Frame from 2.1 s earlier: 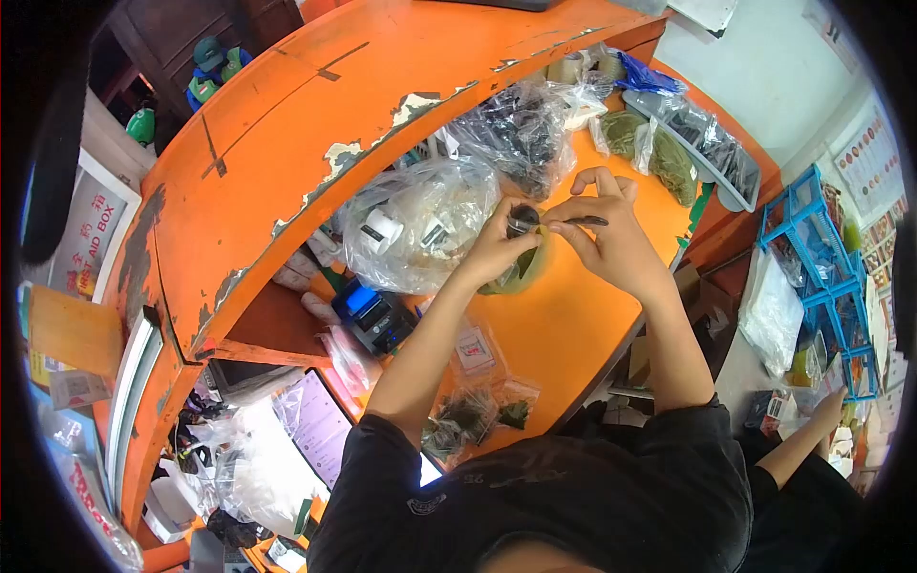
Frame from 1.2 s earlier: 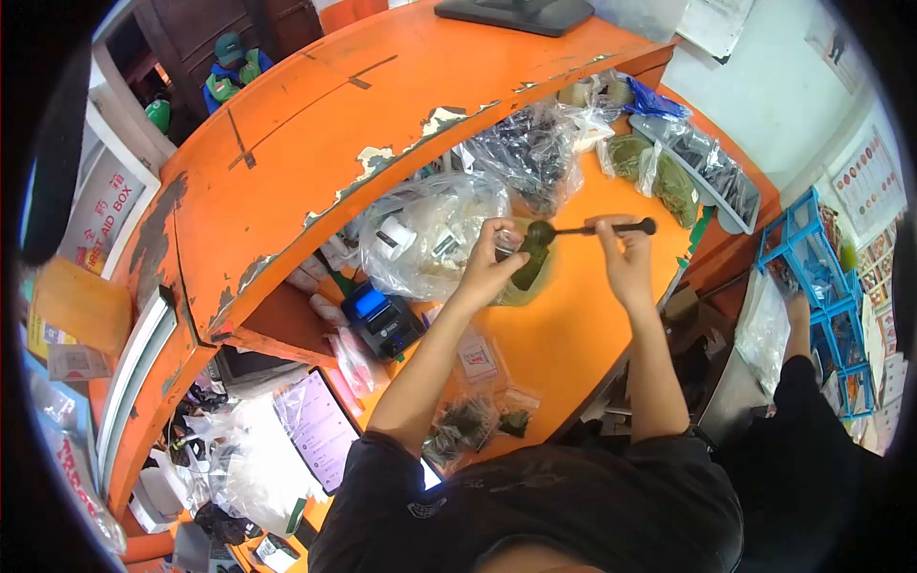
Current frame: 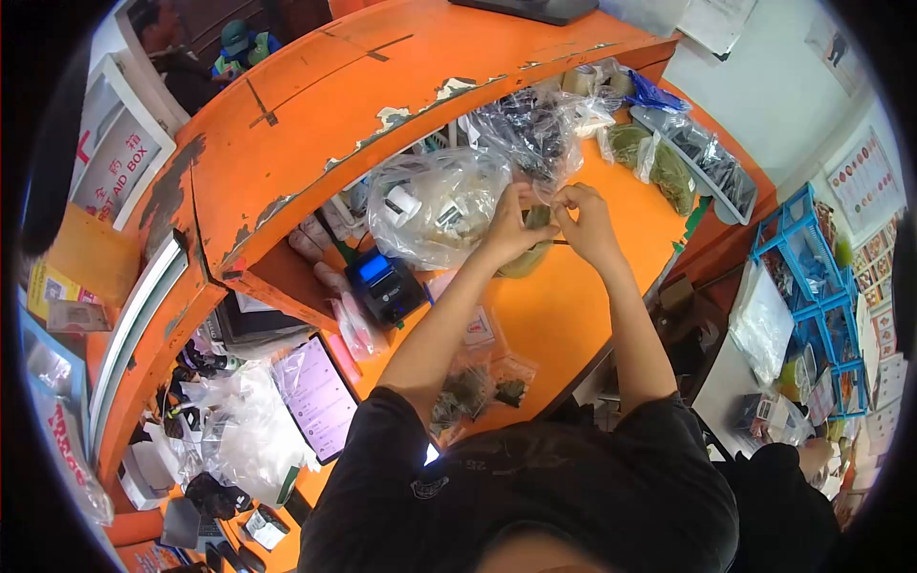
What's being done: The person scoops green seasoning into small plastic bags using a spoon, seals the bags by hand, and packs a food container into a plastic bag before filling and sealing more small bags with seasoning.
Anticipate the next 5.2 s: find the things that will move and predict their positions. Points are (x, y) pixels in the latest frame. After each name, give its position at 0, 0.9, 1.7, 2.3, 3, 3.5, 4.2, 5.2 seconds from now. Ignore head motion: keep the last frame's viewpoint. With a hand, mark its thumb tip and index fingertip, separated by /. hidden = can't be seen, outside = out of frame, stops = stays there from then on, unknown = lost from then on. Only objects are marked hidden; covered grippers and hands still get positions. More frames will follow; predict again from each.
small clear zip bag: (540, 212) (497, 317) (468, 385) (464, 395) hidden hidden hidden hidden
labelled pack of empty zip bags: (479, 329) (479, 329) (479, 329) (479, 329) (479, 329) (474, 324) (487, 349) (289, 387)
blue pen: hidden (431, 316) (431, 316) (431, 316) (431, 316) (431, 316) (431, 316) (424, 360)
left hand: (552, 232)/(529, 187) (497, 305)/(456, 256) (462, 371)/(464, 364) (458, 374)/(459, 372) (464, 302)/(462, 279) (465, 299)/(455, 279) (482, 350)/(485, 339) (287, 399)/(280, 397)
right hand: (560, 208)/(560, 206) (523, 301)/(524, 302) (474, 367)/(473, 364) (464, 378)/(468, 377) (494, 321)/(495, 304) (494, 313)/(497, 311) (509, 337)/(501, 329) (456, 376)/(465, 372)

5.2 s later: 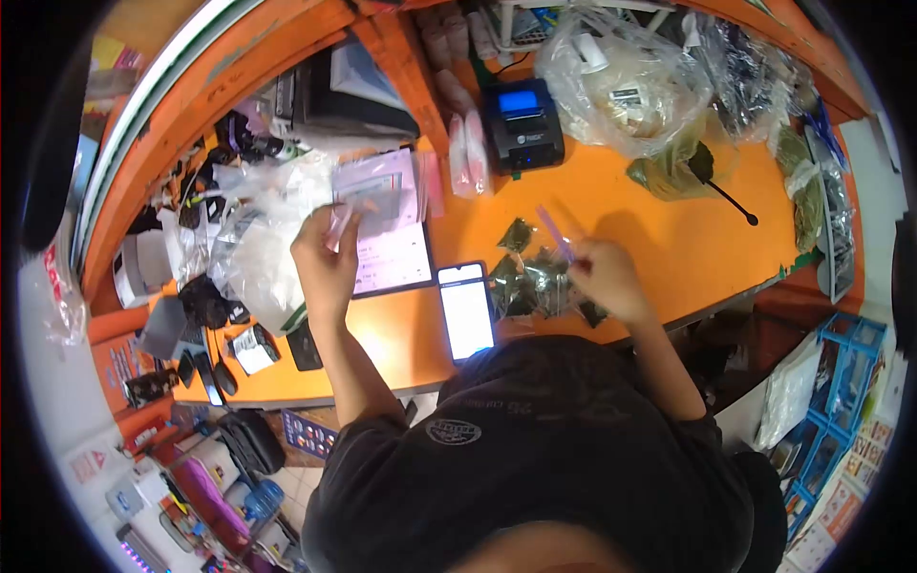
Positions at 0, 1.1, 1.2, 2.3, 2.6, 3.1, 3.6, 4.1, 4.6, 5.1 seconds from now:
labelled pack of empty zip bags: (372, 201) (377, 211) (380, 210) (411, 210) (427, 209) (468, 198) (484, 199) (492, 214) (505, 219) (525, 210)
blue pen: (555, 235) hidden hidden (494, 201) stops
left hand: (355, 215)/(346, 210) (364, 223)/(354, 217) (362, 221)/(352, 216) (390, 218)/(379, 213) (396, 215)/(387, 212) (427, 209)/(417, 202) (440, 211)/(429, 204) (448, 221)/(438, 212) (459, 220)/(449, 211) (479, 212)/(468, 201)
right hand: (569, 268)/(578, 268) (441, 247)/(449, 200) (457, 257)/(463, 210) (539, 201)/(535, 177) (518, 213)/(513, 183) (533, 210)/(545, 177) (561, 185)/(578, 155) (576, 186)/(617, 165) (613, 224)/(645, 201) (731, 251)/(754, 245)

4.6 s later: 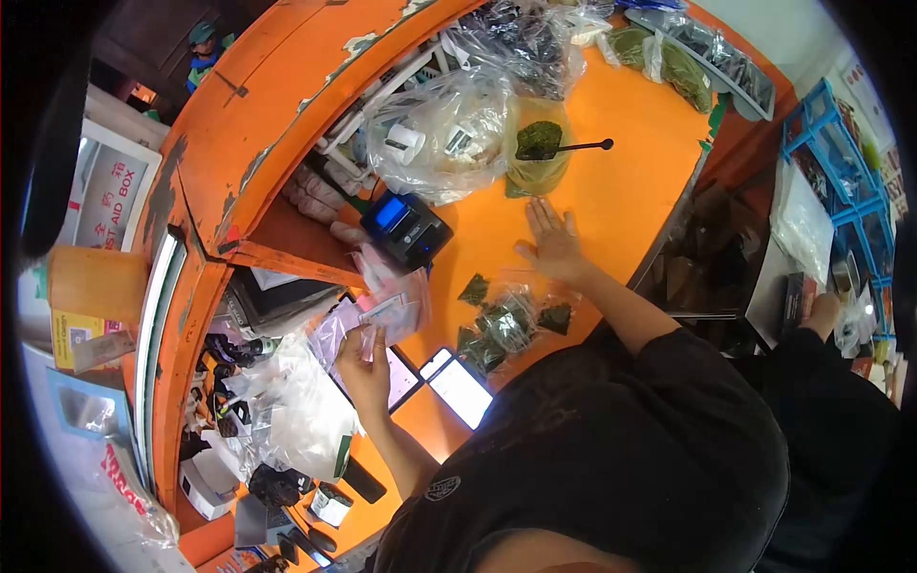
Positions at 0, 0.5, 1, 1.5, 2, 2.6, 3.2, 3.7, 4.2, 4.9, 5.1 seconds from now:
labelled pack of empty zip bags: (396, 314) (407, 298) (487, 279) (543, 246) (531, 242) stops
small clear zip bag: hidden hidden hidden hidden hidden hidden hidden (603, 294) (583, 298) (554, 304) (566, 299)
left hand: (381, 331)/(373, 329) (390, 317)/(381, 314) (456, 297)/(452, 291) (524, 240)/(526, 233) (507, 230)/(502, 217) (510, 243)/(498, 219) (496, 218)/(492, 219) (588, 287)/(592, 296) (576, 293)/(574, 291) (560, 306)/(557, 319) (566, 305)/(559, 317)
right hand: (519, 244)/(532, 205) (640, 175)/(656, 151) (695, 265)/(705, 259) (671, 283)/(673, 282) (651, 267)/(655, 262) (670, 282)/(672, 287) (671, 299)/(676, 308) (606, 309)/(604, 308) (593, 307)/(593, 302) (560, 310)/(564, 308) (576, 309)/(583, 322)

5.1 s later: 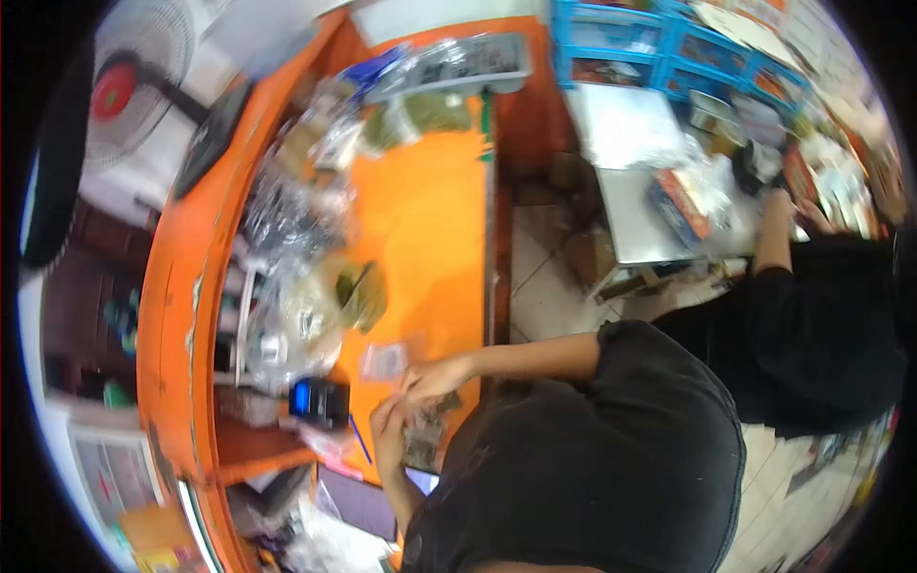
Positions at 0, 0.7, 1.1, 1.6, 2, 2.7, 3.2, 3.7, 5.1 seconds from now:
black long-handled spoon: (358, 281) (358, 281) (358, 281) (338, 276) (334, 277) (337, 281) (352, 267) (357, 242) (290, 269)
small clear zip bag: (404, 398) (354, 393) (353, 375) (342, 368) (347, 362) (356, 340) (351, 349) (290, 294) (307, 293)
left hand: (408, 401)/(414, 410) (374, 392)/(345, 385) (374, 380)/(342, 374) (356, 361)/(328, 359) (359, 356)/(339, 348) (372, 338)/(348, 327) (360, 346)/(337, 336) (287, 287)/(279, 277) (311, 281)/(303, 273)
right hand: (410, 402)/(428, 405) (355, 391)/(348, 388) (361, 385)/(364, 380) (331, 275)/(335, 273) (326, 292)/(325, 292) (331, 288)/(331, 290) (342, 267)/(344, 274) (352, 230)/(351, 241) (286, 279)/(277, 281)

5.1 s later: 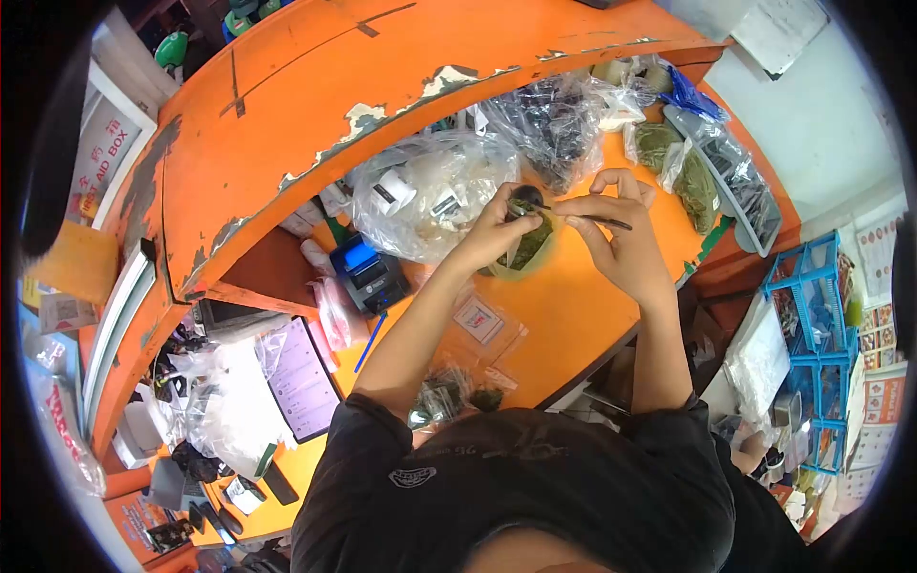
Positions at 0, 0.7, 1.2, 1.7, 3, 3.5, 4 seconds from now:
black long-handled spoon: (573, 213) (598, 208) (564, 208) hidden (554, 252) stops
small clear zip bag: (517, 219) (516, 218) (536, 220) (547, 223) (534, 231) (454, 351) (400, 372)
left hand: (539, 220)/(533, 197) (532, 223)/(523, 202) (554, 233)/(540, 200) (564, 243)/(538, 193) (525, 226)/(522, 196) (452, 327)/(453, 320) (377, 360)/(381, 361)
right hand: (571, 228)/(560, 215) (594, 215)/(590, 204) (564, 221)/(572, 207) (558, 232)/(558, 231) (560, 239)/(560, 233) (462, 332)/(464, 332) (468, 356)/(471, 356)

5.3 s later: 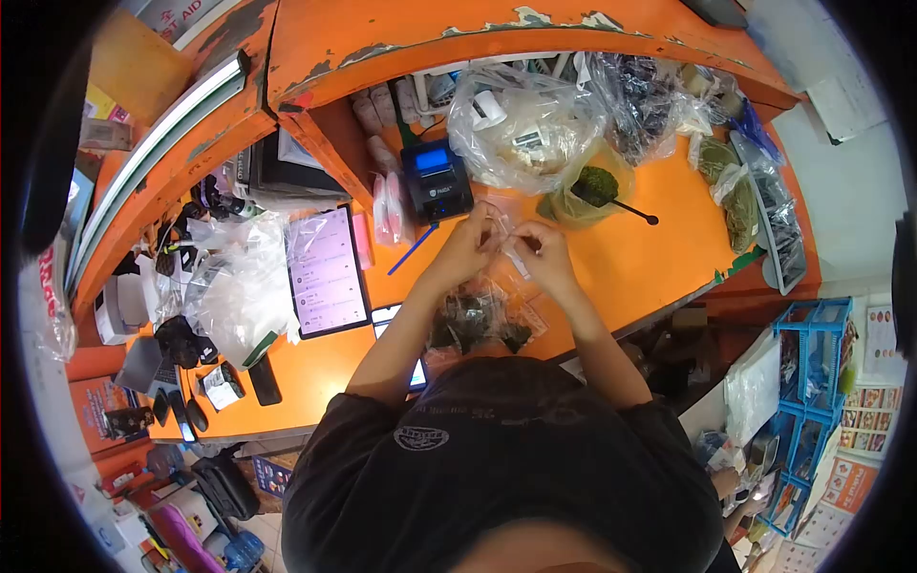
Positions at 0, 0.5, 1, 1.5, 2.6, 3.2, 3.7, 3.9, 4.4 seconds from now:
black long-handled spoon: (625, 206) (625, 206) (625, 206) (625, 206) (637, 214) (605, 208) stops
small clear zip bag: (500, 232) (509, 265) (516, 246) (521, 240) (519, 222) (500, 239) (412, 82) stops
orange food box in plastic bag: hidden hidden hidden hidden (706, 221) (706, 221) (706, 221) (683, 194) (678, 210)
left hand: (501, 237)/(500, 232) (513, 254)/(507, 273) (511, 269)/(508, 227) (533, 258)/(519, 218) (530, 235)/(516, 207) (517, 252)/(501, 221) (433, 76)/(417, 67) (435, 79)/(426, 70) (439, 77)/(416, 71)
right hand: (515, 240)/(515, 238) (512, 264)/(517, 270) (527, 256)/(529, 259) (526, 253)/(528, 247) (655, 224)/(667, 217) (618, 272)/(624, 272) (649, 229)/(666, 220) (645, 208)/(672, 182) (643, 238)/(684, 211)

